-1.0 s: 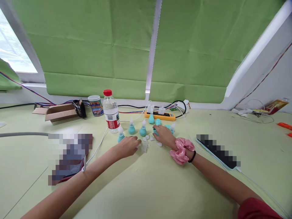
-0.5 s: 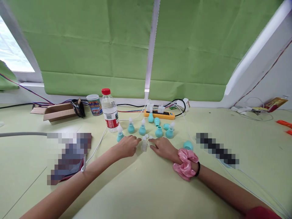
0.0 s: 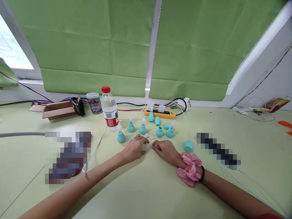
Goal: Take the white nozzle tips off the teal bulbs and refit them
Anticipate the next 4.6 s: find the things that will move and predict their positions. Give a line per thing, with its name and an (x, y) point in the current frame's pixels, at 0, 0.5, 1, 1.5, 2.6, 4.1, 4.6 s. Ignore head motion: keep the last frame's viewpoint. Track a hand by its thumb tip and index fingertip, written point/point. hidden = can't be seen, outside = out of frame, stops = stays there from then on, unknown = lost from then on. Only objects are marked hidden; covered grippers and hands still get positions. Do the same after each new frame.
clear plastic nozzle tube: (146, 147) (148, 149) (147, 149) (147, 150) (149, 148) (151, 144) (149, 140)
left hand: (143, 151)/(149, 144) (145, 154)/(150, 144) (146, 154)/(150, 144) (146, 154)/(151, 141) (148, 151)/(150, 141) (151, 147)/(153, 138) (148, 142)/(150, 138)
right hand: (154, 146)/(153, 146) (154, 145)/(153, 144) (151, 151)/(148, 148) (151, 153)/(147, 147) (151, 151)/(147, 147) (156, 149)/(154, 143) (158, 138)/(156, 126)

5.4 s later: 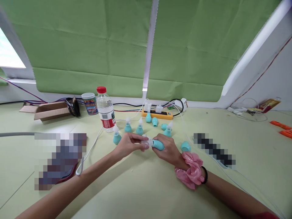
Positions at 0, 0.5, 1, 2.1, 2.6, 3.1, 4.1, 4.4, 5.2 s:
teal bulb: (158, 145) (159, 149) (162, 144) (160, 145) (158, 146) (159, 144) (163, 156) (164, 156) (150, 129)
teal bulb with white nozzle: (117, 138) (117, 138) (117, 138) (114, 138) (102, 139) stops
clear plastic nozzle tube: (147, 144) (148, 148) (152, 141) (152, 143) (150, 145) (150, 140) (152, 141) (153, 142) (152, 124)
white nozzle tip: hidden hidden hidden hidden hidden (144, 133) (146, 136) (147, 136) (153, 119)
left hand: (150, 148)/(150, 141) (152, 153)/(154, 149) (148, 141)/(151, 131) (137, 143)/(139, 142) (138, 144)/(142, 141) (145, 134)/(147, 130) (151, 137)/(154, 139) (151, 139)/(156, 141) (115, 156)/(119, 151)
right hand: (154, 145)/(152, 144) (152, 150)/(152, 149) (150, 147)/(152, 147) (151, 148)/(151, 146) (150, 149)/(149, 149) (150, 145)/(153, 147) (152, 146)/(153, 152) (152, 146)/(153, 152) (149, 125)/(150, 121)

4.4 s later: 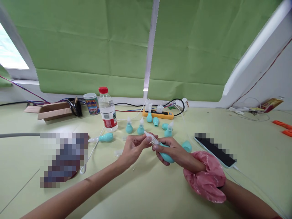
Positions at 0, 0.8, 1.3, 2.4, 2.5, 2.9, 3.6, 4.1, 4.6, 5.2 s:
teal bulb: (166, 155) (151, 129) stops
teal bulb with white nozzle: (106, 138) (106, 138) hidden hidden hidden (120, 130) (119, 135) stops
clear plastic nozzle tube: (154, 141) (153, 123) stops
clear plastic nozzle tube: (119, 153) (121, 153) (141, 145) (141, 145) (141, 145) (141, 145) (141, 145) (141, 145) (141, 147) (142, 150)
white nozzle tip: (148, 135) (154, 119) stops
left hand: (153, 138)/(158, 140) (117, 155)/(121, 150) (120, 138)/(119, 138) (120, 133)/(122, 136) (121, 135)/(123, 137) (125, 140)/(130, 138) (139, 145)/(143, 145) (139, 145)/(144, 144) (149, 158)/(151, 162) (144, 152)/(143, 146)
right hand: (154, 145)/(155, 151) (150, 125)/(151, 121) (155, 141)/(153, 134) (151, 152)/(149, 139) (148, 152)/(146, 139) (140, 149)/(139, 137) (151, 145)/(149, 140) (153, 148)/(151, 142) (159, 151)/(153, 145) (153, 149)/(153, 149)

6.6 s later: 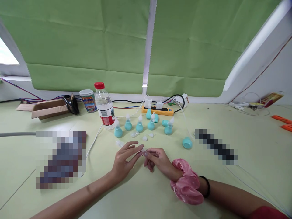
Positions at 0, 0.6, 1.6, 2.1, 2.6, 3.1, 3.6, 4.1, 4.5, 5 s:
teal bulb: (165, 123) (165, 123) (165, 123) (165, 123) (169, 115) (157, 144) (161, 148) (159, 148) (156, 147) (158, 141)
clear plastic nozzle tube: (144, 152) (143, 152) (139, 149) (139, 151) (136, 147) (141, 147) (146, 146) (145, 150) (146, 142) (151, 133)
left hand: (141, 153)/(146, 149) (140, 153)/(142, 141) (142, 151)/(144, 150) (142, 155)/(143, 144) (134, 145)/(140, 139) (137, 147)/(141, 146) (147, 151)/(149, 144) (147, 156)/(151, 149) (144, 148)/(153, 141) (130, 142)/(135, 137)
right hand: (145, 152)/(144, 159) (144, 156)/(141, 157) (143, 158)/(140, 151) (174, 115)/(171, 114) (170, 107)/(170, 106) (158, 155)/(158, 142) (154, 149)/(154, 144) (151, 156)/(151, 149) (148, 152)/(147, 150) (157, 130)/(153, 138)

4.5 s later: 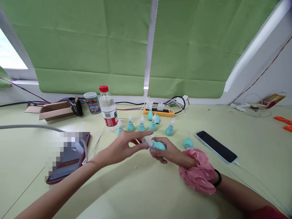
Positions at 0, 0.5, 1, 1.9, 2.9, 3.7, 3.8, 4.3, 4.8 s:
teal bulb: (159, 146) (160, 141) (162, 139) (167, 141) (168, 143) (170, 138) stops
clear plastic nozzle tube: (149, 142) (153, 133) (154, 131) (156, 133) (156, 130) (173, 130) stops
clear plastic nozzle tube: (138, 136) (138, 136) (138, 136) (138, 136) hidden hidden hidden (138, 140) (143, 144)
white nozzle tip: hidden hidden hidden (150, 126) (150, 125) (175, 127) stops
left hand: (148, 147)/(155, 140) (133, 142)/(137, 137) unknown
right hand: (150, 151)/(149, 149) (159, 131)/(155, 138) (161, 132)/(157, 136) (161, 140)/(158, 135) (161, 131)/(156, 138) (170, 130)/(170, 127) (169, 130)/(169, 123) (150, 146)/(147, 140) (148, 145)/(145, 145)

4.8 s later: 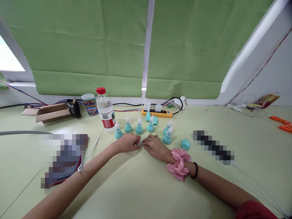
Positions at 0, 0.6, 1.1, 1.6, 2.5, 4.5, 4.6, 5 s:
teal bulb: (155, 120) (155, 120) (155, 120) (155, 120) (155, 120) hidden (156, 118) (160, 105)
clear plastic nozzle tube: (140, 145) (139, 154) (138, 155) (141, 158) (139, 153) (133, 154) (133, 156) (133, 151)
left hand: (138, 147)/(137, 147) (134, 155)/(142, 150) (135, 156)/(139, 154) (134, 156)/(139, 153) (136, 159)/(139, 149) (138, 156)/(138, 153) (138, 157)/(136, 154) (134, 154)/(136, 146)
right hand: (145, 146)/(142, 147) (143, 146)/(142, 146) (142, 153)/(140, 153) (141, 155)/(138, 155) (139, 156)/(138, 152) unknown

